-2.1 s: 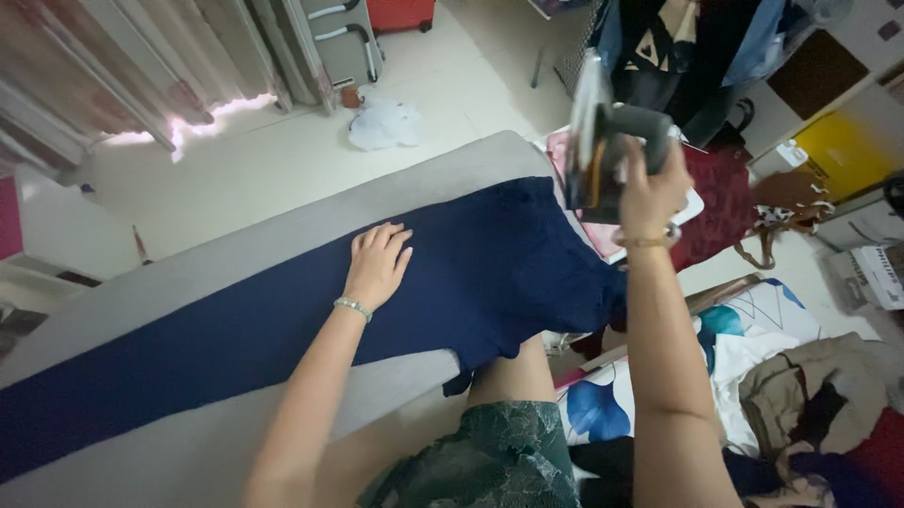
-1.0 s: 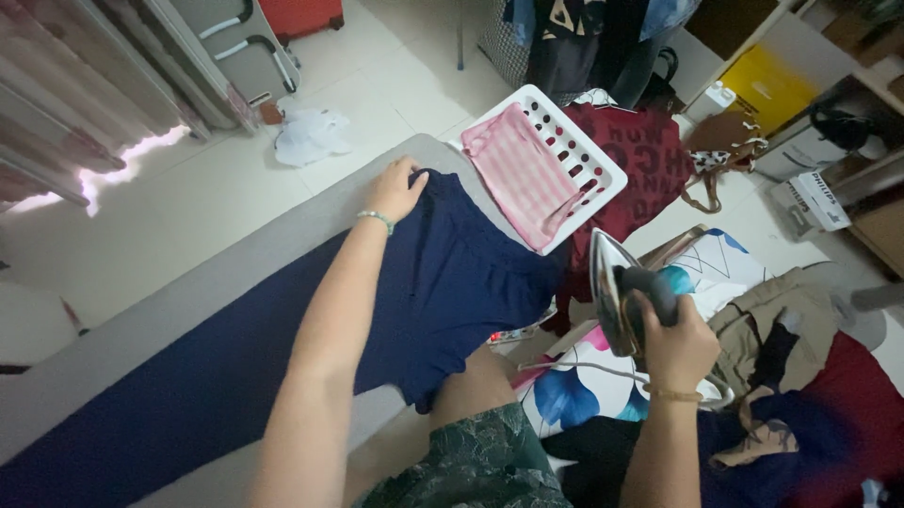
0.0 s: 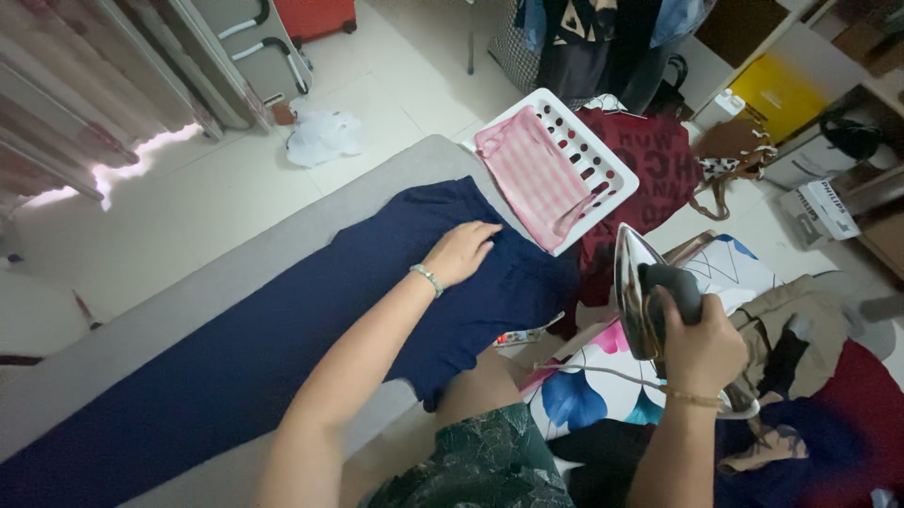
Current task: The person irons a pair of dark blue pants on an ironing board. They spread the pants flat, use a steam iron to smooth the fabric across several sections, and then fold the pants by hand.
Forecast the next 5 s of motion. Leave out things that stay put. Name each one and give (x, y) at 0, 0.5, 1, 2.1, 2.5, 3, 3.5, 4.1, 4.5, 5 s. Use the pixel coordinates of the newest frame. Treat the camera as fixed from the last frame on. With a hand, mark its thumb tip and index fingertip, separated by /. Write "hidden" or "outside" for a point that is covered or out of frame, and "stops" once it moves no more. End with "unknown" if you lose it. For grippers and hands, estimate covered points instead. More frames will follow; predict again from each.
dark blue pants: (304, 325) (304, 325) (304, 325) (304, 325) (304, 325) (304, 325) (310, 364) (300, 329) (296, 331) (279, 331)
grey steam iron: (657, 303) (461, 263) (428, 247) (275, 322) (292, 378) (217, 372) (156, 394) (146, 473) (153, 459) (95, 496)
left hand: (491, 243)/(502, 228) (330, 303)/(316, 269) (292, 330)/(273, 296) (125, 467)/(94, 441) outside outside outside outside outside outside
right hand: (659, 292)/(691, 315) (460, 266)/(486, 254) (426, 243)/(444, 227) (273, 323)/(284, 292) (292, 391)/(294, 350) (202, 376)/(228, 339) (131, 408)/(165, 364) (130, 488)/(150, 436) (134, 471)/(153, 422) outside/(96, 461)

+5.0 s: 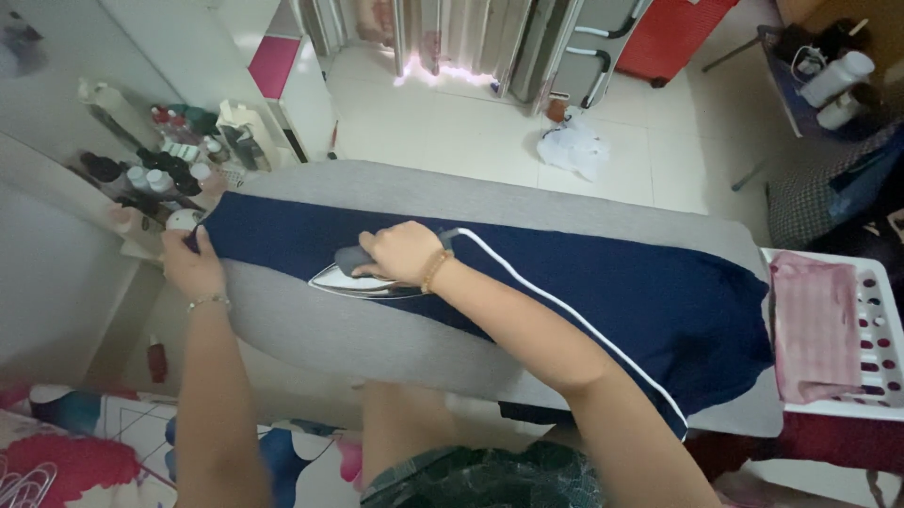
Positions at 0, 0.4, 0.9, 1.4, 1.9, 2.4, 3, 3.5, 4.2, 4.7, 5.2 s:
dark blue pants: (508, 268) (515, 269) (502, 272) (502, 272) (502, 272) (502, 272) (516, 263) (477, 294) (497, 291) (479, 277) (489, 276)
grey steam iron: (363, 272) (329, 251) (286, 229) (245, 235) (245, 222) (264, 205) (329, 215) (407, 234) (499, 250) (593, 305) outside
left hand: (198, 231)/(190, 236) (193, 232)/(185, 233) (137, 247)/(136, 248) (122, 261)/(133, 259) (131, 257)/(141, 256) (199, 229)/(188, 236) (207, 231)/(199, 234) (206, 230)/(198, 233) (206, 232)/(195, 234) (204, 230)/(195, 234) (431, 278)/(436, 239)
right hand: (353, 275)/(377, 252) (323, 254)/(340, 232) (276, 226)/(297, 210) (235, 238)/(256, 217) (239, 222)/(257, 209) (255, 199)/(275, 184) (320, 207)/(343, 195) (399, 230)/(426, 215) (492, 242)/(516, 223) (594, 300)/(631, 285) outside

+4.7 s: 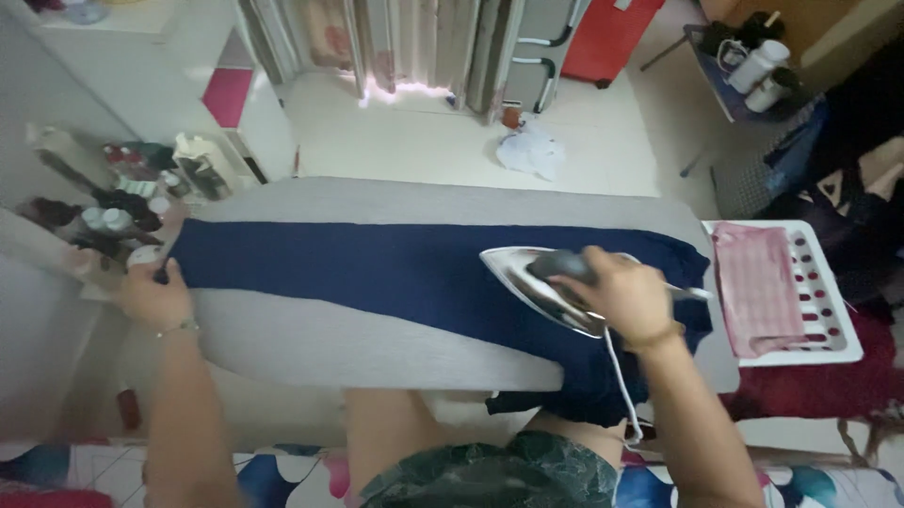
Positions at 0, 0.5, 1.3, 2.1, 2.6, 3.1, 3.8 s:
dark blue pants: (452, 279) (460, 276) (460, 276) (460, 276) (456, 278) (519, 378) (471, 377)
grey steam iron: (554, 285) (852, 358) (778, 281) (787, 294) stops
left hand: (168, 261)/(158, 267) (401, 281)/(402, 243) (428, 290)/(428, 256) (419, 286)/(420, 253) (338, 244)/(327, 234) (416, 445)/(405, 394) (533, 461)/(527, 399)
right hand: (555, 282)/(588, 263) (870, 338)/outside (778, 259)/(813, 270) (677, 304)/(719, 302) (663, 326)/(693, 334) (632, 354)/(635, 325) (530, 457)/(536, 411)

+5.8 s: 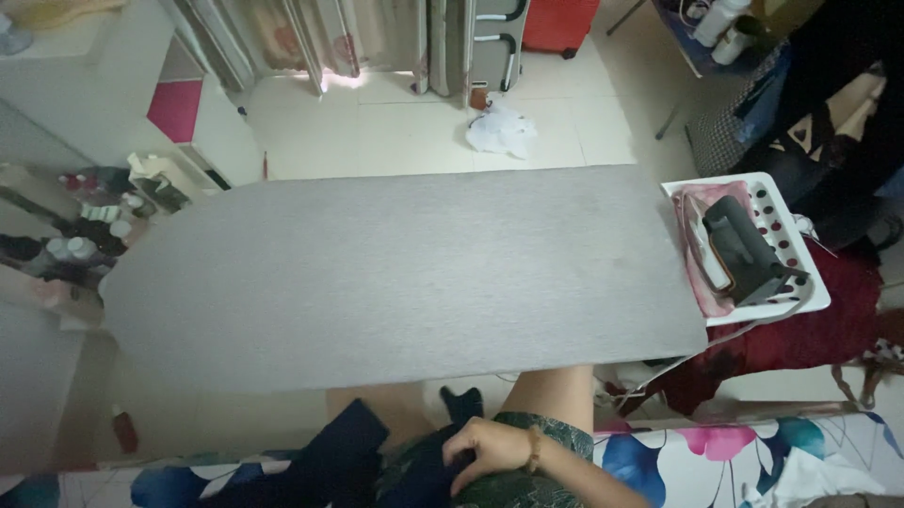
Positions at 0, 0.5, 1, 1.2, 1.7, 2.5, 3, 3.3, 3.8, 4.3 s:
dark blue pants: (339, 459) (343, 443) (330, 378) (322, 341) (341, 304) (357, 293) (358, 289) stops
right hand: (455, 487)/(451, 472) (586, 401)/(589, 397) (646, 387)/(647, 392) (657, 341)/(653, 349) (606, 259)/(613, 263) (647, 202)/(656, 191) (645, 246)/(665, 247) (656, 245)/(663, 252) (684, 259)/(692, 254) (680, 275)/(681, 258)

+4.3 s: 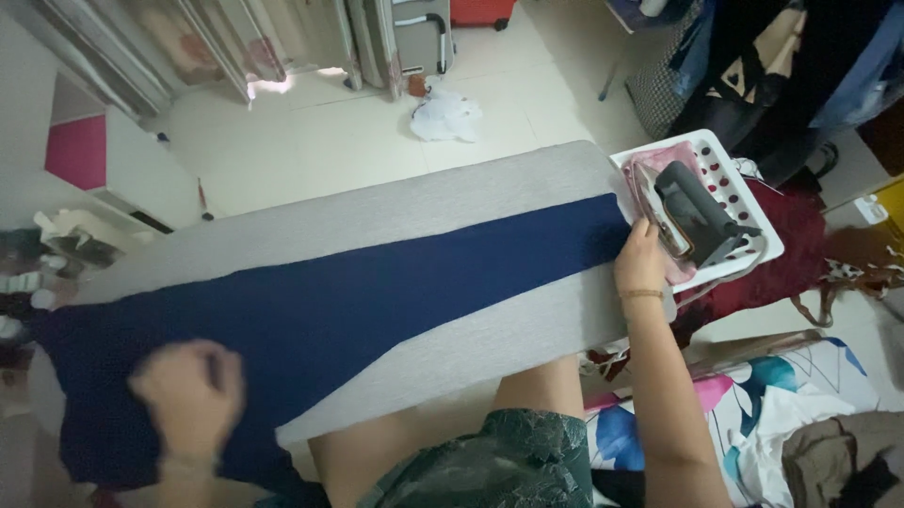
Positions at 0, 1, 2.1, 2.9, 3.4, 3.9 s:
left hand: (235, 360)/(213, 356) (297, 427)/(304, 417) (327, 363)/(306, 323) (310, 366)/(296, 327) (180, 370)/(144, 348) (80, 430)/(55, 462)
right hand: (640, 243)/(638, 226) (654, 255)/(651, 239) (553, 237)/(557, 210) (476, 245)/(472, 212) (418, 277)/(410, 240) (419, 274)/(412, 237)

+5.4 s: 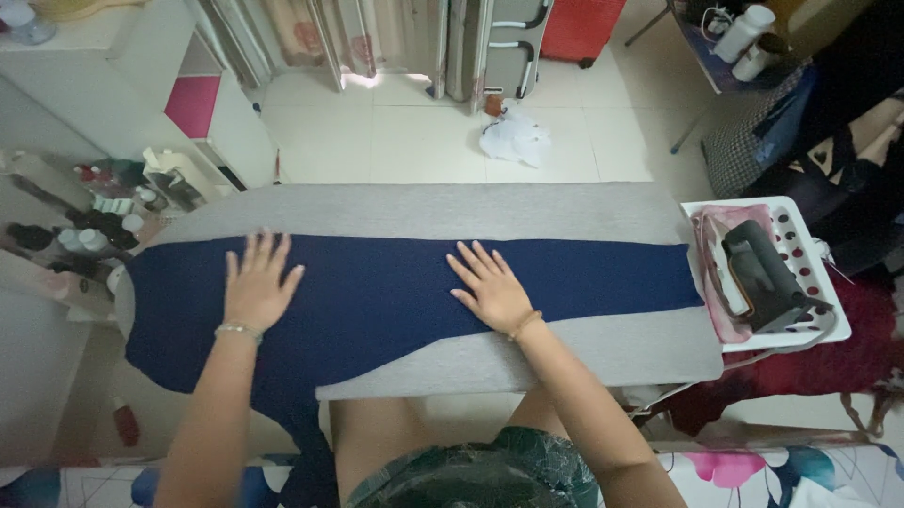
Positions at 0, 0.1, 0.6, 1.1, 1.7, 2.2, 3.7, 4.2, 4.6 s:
grey steam iron: (754, 274) (754, 274) (754, 274) (754, 274) (754, 274) (754, 274) (660, 288) (718, 330) (714, 345)
left hand: (300, 267)/(290, 240) (276, 266)/(263, 240) (276, 278)/(248, 246) (387, 335)/(373, 293) (386, 371)/(381, 370) (392, 370)/(390, 351) (419, 325)/(409, 286) stops
right hand: (452, 294)/(447, 258) (461, 289)/(458, 253) (491, 278)/(494, 242) (504, 333)/(507, 284) (581, 307)/(578, 307) (614, 324)/(623, 303) (665, 268)/(693, 291) (732, 306)/(760, 328) (725, 321)/(755, 350)

